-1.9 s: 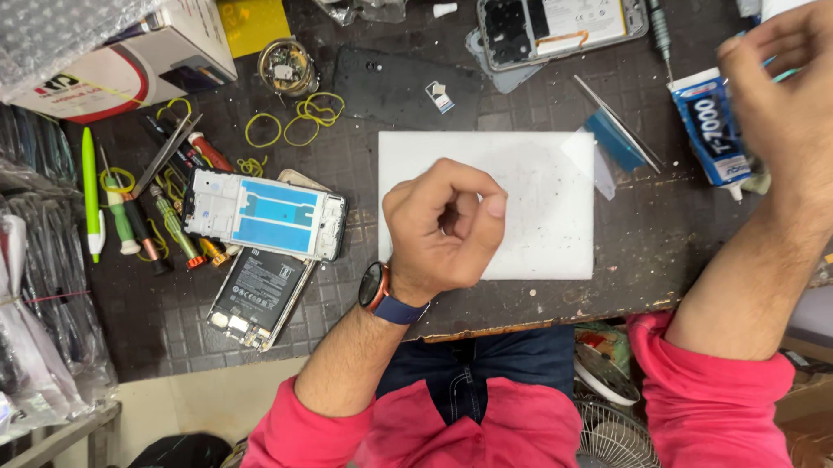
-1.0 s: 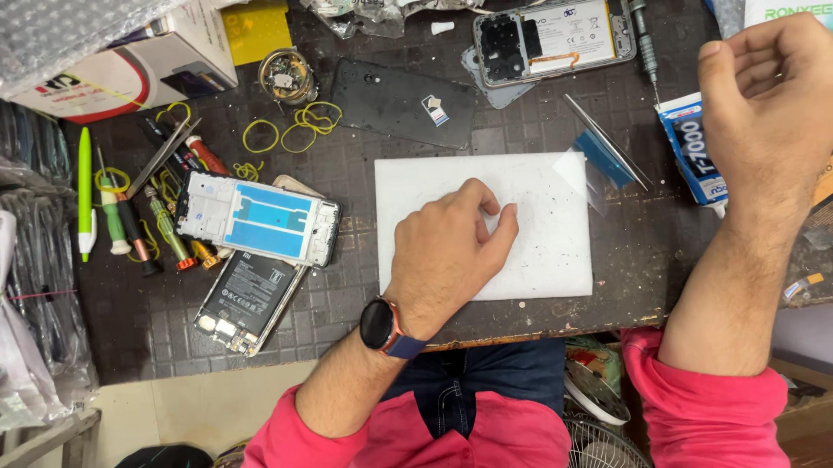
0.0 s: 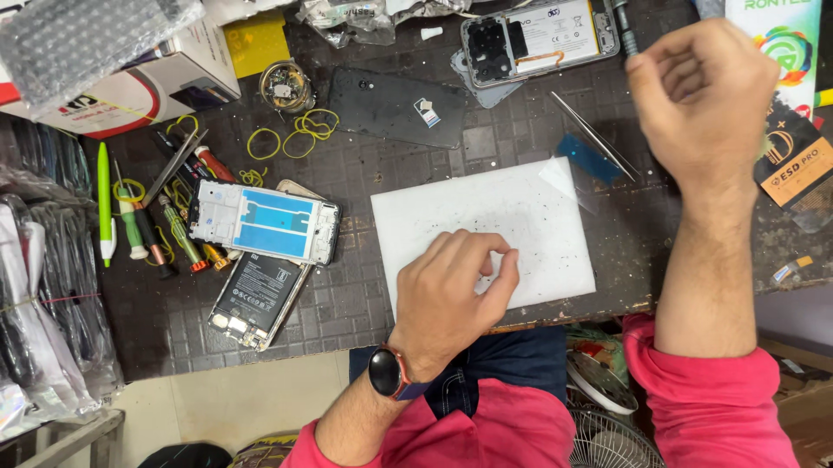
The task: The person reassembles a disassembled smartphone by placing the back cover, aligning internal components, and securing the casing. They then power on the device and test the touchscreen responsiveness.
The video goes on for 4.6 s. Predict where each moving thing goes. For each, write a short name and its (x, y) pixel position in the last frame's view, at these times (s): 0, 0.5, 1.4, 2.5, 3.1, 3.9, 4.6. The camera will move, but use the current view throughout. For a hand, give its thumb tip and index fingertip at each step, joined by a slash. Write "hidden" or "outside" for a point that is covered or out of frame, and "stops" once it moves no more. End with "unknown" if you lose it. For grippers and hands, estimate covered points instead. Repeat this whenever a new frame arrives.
left hand: (507, 254)/(499, 252) (482, 259)/(475, 248) (477, 257)/(467, 247) stops
right hand: (652, 68)/(659, 71) (506, 176)/(507, 161) (448, 184)/(442, 176) (506, 249)/(487, 226) (418, 155)/(422, 146) (419, 148)/(430, 142) (410, 161)/(418, 154)

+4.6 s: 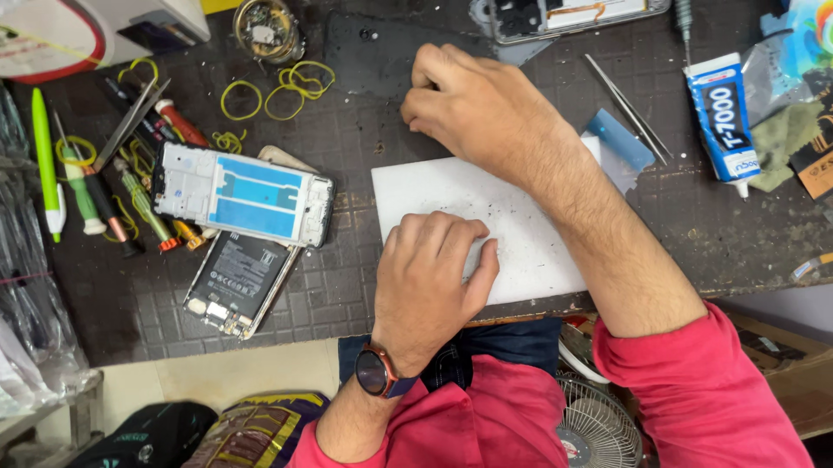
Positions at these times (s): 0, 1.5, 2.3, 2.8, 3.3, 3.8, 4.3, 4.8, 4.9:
smartphone with lit screen: hidden hidden hidden hidden hidden (630, 187) (566, 204) (571, 219) (565, 221)
left hand: (491, 244)/(481, 231) (488, 243)/(478, 227) (501, 252)/(490, 238) (510, 255)/(500, 244) (503, 263)/(493, 252) (491, 262)/(485, 248) (448, 258)/(445, 223) (560, 142)/(539, 130) (556, 139)/(530, 138)
right hand: (414, 123)/(425, 114) (433, 86)/(437, 77) outside unknown

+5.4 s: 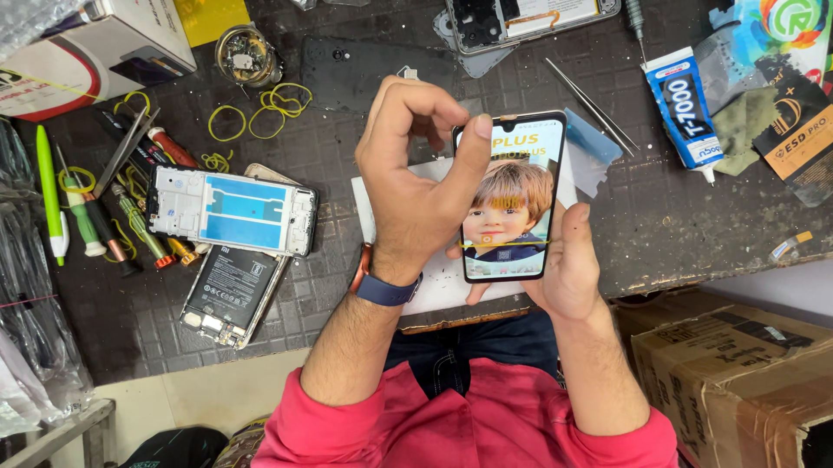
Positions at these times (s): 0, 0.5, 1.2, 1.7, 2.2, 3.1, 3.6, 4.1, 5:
white foam pad: (465, 234) (465, 234) (465, 234) (465, 234) (465, 234) (465, 234) (499, 211) (472, 233) (471, 238)
smartphone with lit screen: (510, 198) (513, 200) (510, 200) (510, 203) (519, 203) (475, 197) (478, 192) (451, 208) (468, 206)
left hand: (482, 120)/(456, 126) (487, 127)/(461, 130) (480, 128)/(458, 136) (482, 127)/(459, 135) (487, 137)/(460, 117) (407, 161)/(523, 181) (385, 132)/(528, 171) (357, 154)/(500, 185) (396, 144)/(510, 167)
right hand: (590, 204)/(494, 173) (500, 232)/(484, 214) (530, 228)/(486, 196) (524, 227)/(484, 206) (559, 238)/(498, 188) (632, 239)/(525, 203) (651, 235)/(588, 228) (604, 203)/(534, 192) (471, 306)/(461, 291)

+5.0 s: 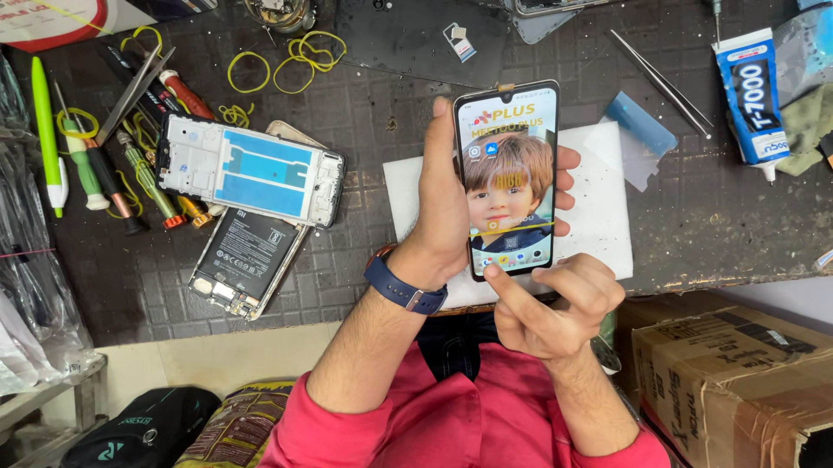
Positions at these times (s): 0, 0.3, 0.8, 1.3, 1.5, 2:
right hand: (499, 290)/(490, 275) (508, 298)/(498, 277) (527, 294)/(519, 274) stops

